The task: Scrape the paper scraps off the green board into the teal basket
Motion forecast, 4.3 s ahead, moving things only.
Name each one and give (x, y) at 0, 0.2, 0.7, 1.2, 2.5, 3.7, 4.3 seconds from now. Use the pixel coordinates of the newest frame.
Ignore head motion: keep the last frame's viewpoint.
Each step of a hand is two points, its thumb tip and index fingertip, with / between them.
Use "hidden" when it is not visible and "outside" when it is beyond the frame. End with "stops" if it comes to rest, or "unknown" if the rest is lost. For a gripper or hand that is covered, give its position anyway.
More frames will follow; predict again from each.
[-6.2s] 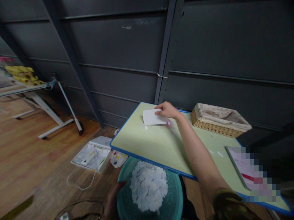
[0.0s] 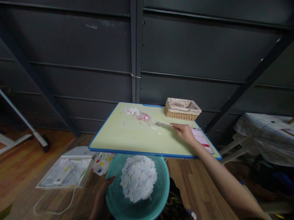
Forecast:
white plastic scraper: (165, 124) (164, 130) (158, 128) (165, 133) (150, 138) (160, 117) (163, 134)
white paper scraps: (155, 128) (155, 130) (152, 133) (147, 135) hidden hidden hidden
right hand: (174, 127)/(169, 125) (175, 136)/(169, 133) (167, 132)/(162, 131) (174, 136)/(169, 134) (161, 144)/(155, 141) (165, 118)/(163, 116) (171, 133)/(166, 133)

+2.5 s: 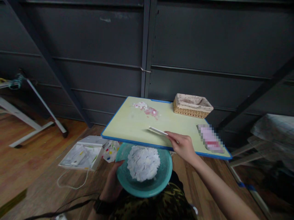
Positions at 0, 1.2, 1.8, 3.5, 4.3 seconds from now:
white plastic scraper: (158, 131) (168, 112) (170, 129) (159, 113) (159, 116)
right hand: (169, 138)/(162, 135) (174, 114)/(171, 111) (179, 129)/(174, 128) (164, 109)/(161, 108) (164, 113)/(160, 112)

